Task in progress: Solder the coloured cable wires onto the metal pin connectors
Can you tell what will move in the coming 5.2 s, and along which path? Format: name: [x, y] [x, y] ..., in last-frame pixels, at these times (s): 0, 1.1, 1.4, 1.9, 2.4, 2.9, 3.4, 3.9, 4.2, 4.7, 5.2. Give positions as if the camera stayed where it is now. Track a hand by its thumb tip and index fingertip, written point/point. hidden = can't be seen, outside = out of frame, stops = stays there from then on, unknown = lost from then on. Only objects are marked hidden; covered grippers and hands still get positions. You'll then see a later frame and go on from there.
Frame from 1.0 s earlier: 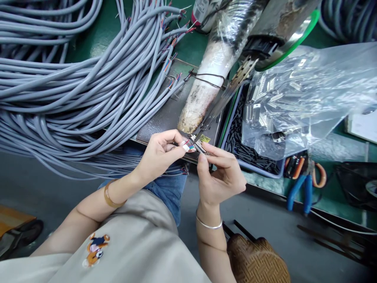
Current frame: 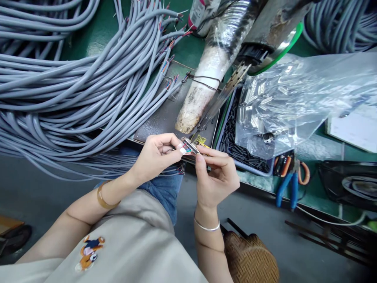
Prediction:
right hand: [196, 155]/[199, 160] [191, 155]/[194, 160] [192, 154]/[196, 160] [192, 153]/[195, 159] [191, 150]/[195, 155] [191, 153]/[194, 159] [229, 168]/[249, 164] [193, 156]/[195, 159] [194, 154]/[196, 159] [193, 152]/[195, 158] [189, 156]/[191, 161]

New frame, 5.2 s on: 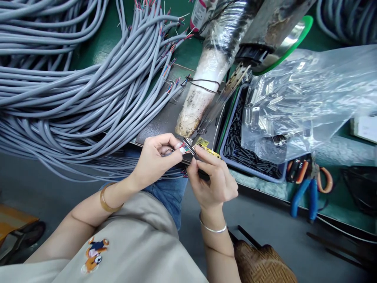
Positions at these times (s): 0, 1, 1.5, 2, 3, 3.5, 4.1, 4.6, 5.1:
grey cable with metal pin connector: [188, 147] [190, 146] [186, 156] [182, 163] [187, 150] [187, 146] stops
left hand: [188, 153]/[179, 154] [189, 152]/[181, 153] [185, 166]/[180, 152] [182, 171]/[176, 167] [192, 159]/[183, 158] [184, 153]/[181, 153] [191, 149]/[182, 151] [190, 151]/[182, 151] [183, 155]/[181, 155]

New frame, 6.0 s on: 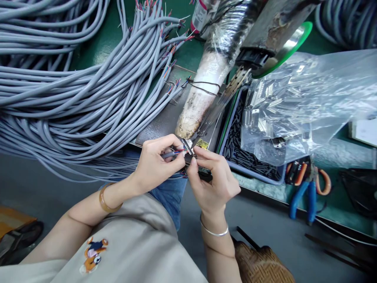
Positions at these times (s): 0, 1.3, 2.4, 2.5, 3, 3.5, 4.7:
grey cable with metal pin connector: [187, 147] [180, 170] [179, 163] [179, 163] [184, 155] [187, 149] [189, 148]
left hand: [182, 155]/[182, 154] [177, 177]/[171, 169] [163, 171]/[166, 168] [165, 171]/[166, 168] [183, 162]/[174, 158] [182, 154]/[178, 156] [184, 153]/[179, 155]
right hand: [192, 159]/[193, 163] [186, 181]/[186, 187] [186, 175]/[185, 180] [186, 175]/[185, 180] [189, 168]/[189, 173] [193, 161]/[194, 166] [194, 158]/[196, 163]

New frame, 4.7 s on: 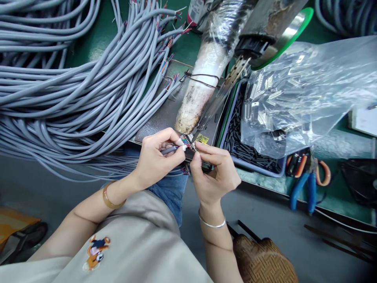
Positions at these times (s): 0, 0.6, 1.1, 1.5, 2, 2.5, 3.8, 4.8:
grey cable with metal pin connector: [188, 143] [190, 143] [188, 144] [190, 141] [188, 150] [189, 172] [197, 188] [183, 185]
left hand: [184, 148]/[179, 150] [186, 149]/[179, 150] [186, 150]/[181, 151] [185, 146]/[181, 148] [183, 158]/[182, 155] [170, 174]/[168, 177] [191, 186]/[191, 183] [182, 185]/[182, 181]

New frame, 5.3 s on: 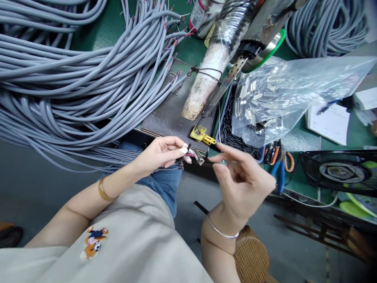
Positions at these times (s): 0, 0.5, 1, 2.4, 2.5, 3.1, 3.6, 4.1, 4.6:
grey cable with metal pin connector: [197, 156] [193, 150] [194, 149] [190, 135] [190, 131] [193, 128] stops
thin silver solder wire: [220, 130] [212, 136] [207, 132] hidden hidden hidden hidden hidden hidden
left hand: [193, 153]/[186, 153] [191, 149]/[186, 151] [196, 157]/[188, 155] [190, 142]/[181, 141] [191, 139]/[182, 139] [190, 131]/[184, 133] [192, 133]/[183, 134] [192, 130]/[183, 133] [187, 132]/[183, 135]
right hand: [206, 159]/[210, 145] [198, 158]/[196, 148] [199, 154]/[197, 147] [197, 146]/[199, 148] [198, 144]/[199, 146] [198, 139]/[201, 139] [196, 137]/[199, 140] [196, 135]/[198, 137] [194, 136]/[198, 136]

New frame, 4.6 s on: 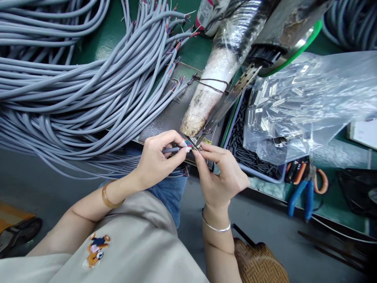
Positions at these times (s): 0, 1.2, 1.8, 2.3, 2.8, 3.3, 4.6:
grey cable with metal pin connector: [192, 145] [191, 163] [191, 163] [188, 166] [188, 170] [179, 169] [194, 144]
left hand: [186, 148]/[181, 151] [185, 159]/[183, 163] [182, 169]/[183, 175] [181, 173]/[183, 178] [178, 173]/[179, 180] [173, 171]/[173, 171] [189, 146]/[187, 150]
right hand: [194, 152]/[197, 155] [204, 166]/[202, 168] [199, 172]/[199, 176] [196, 174]/[194, 178] [220, 188]/[220, 192] [231, 199]/[246, 189] [196, 155]/[198, 159]

